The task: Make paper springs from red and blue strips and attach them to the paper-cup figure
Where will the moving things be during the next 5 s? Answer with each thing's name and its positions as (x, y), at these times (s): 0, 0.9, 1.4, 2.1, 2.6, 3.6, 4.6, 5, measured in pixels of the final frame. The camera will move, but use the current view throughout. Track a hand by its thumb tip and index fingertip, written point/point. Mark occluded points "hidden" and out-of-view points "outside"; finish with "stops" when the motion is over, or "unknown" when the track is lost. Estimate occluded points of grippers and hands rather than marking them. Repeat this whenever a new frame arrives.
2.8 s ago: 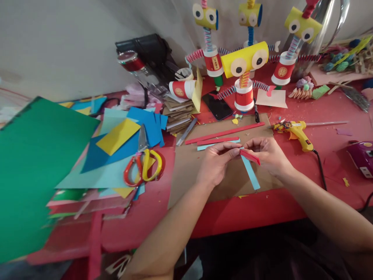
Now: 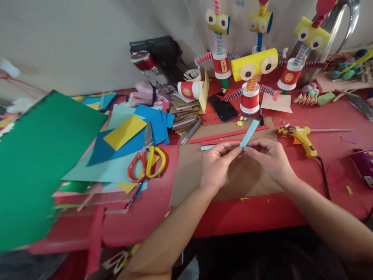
left hand: (245, 148)/(241, 143) (244, 145)/(239, 142) (242, 147)/(238, 144) (238, 144)/(235, 143) (240, 146)/(237, 146) (245, 148)/(241, 147) (246, 151)/(243, 148) (244, 146)/(241, 143)
right hand: (243, 149)/(242, 149) (242, 147)/(242, 150) (239, 150)/(240, 150) (244, 148)/(241, 155) (245, 151)/(236, 152) (242, 151)/(252, 148) (243, 150)/(245, 158) (242, 145)/(243, 151)

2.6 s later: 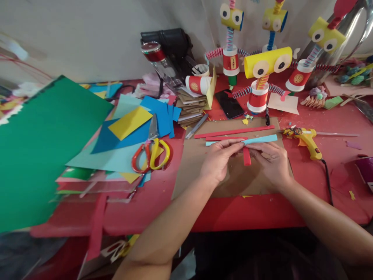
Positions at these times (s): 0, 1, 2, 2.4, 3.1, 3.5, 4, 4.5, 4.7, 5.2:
left hand: (246, 143)/(243, 143) (251, 146)/(248, 145) (252, 149)/(249, 146) (250, 144)/(247, 141) (244, 144)/(241, 143) (247, 144)/(244, 142) (250, 147)/(246, 140) (250, 146)/(247, 142) (248, 144)/(250, 142) (247, 147)/(253, 142)
right hand: (251, 149)/(242, 150) (248, 148)/(258, 147) (249, 148)/(251, 156) (249, 143)/(248, 149) (252, 145)/(245, 143) (251, 145)/(247, 147) (251, 144)/(251, 145) (250, 147)/(252, 141) (251, 146)/(248, 148) (248, 147)/(252, 149)

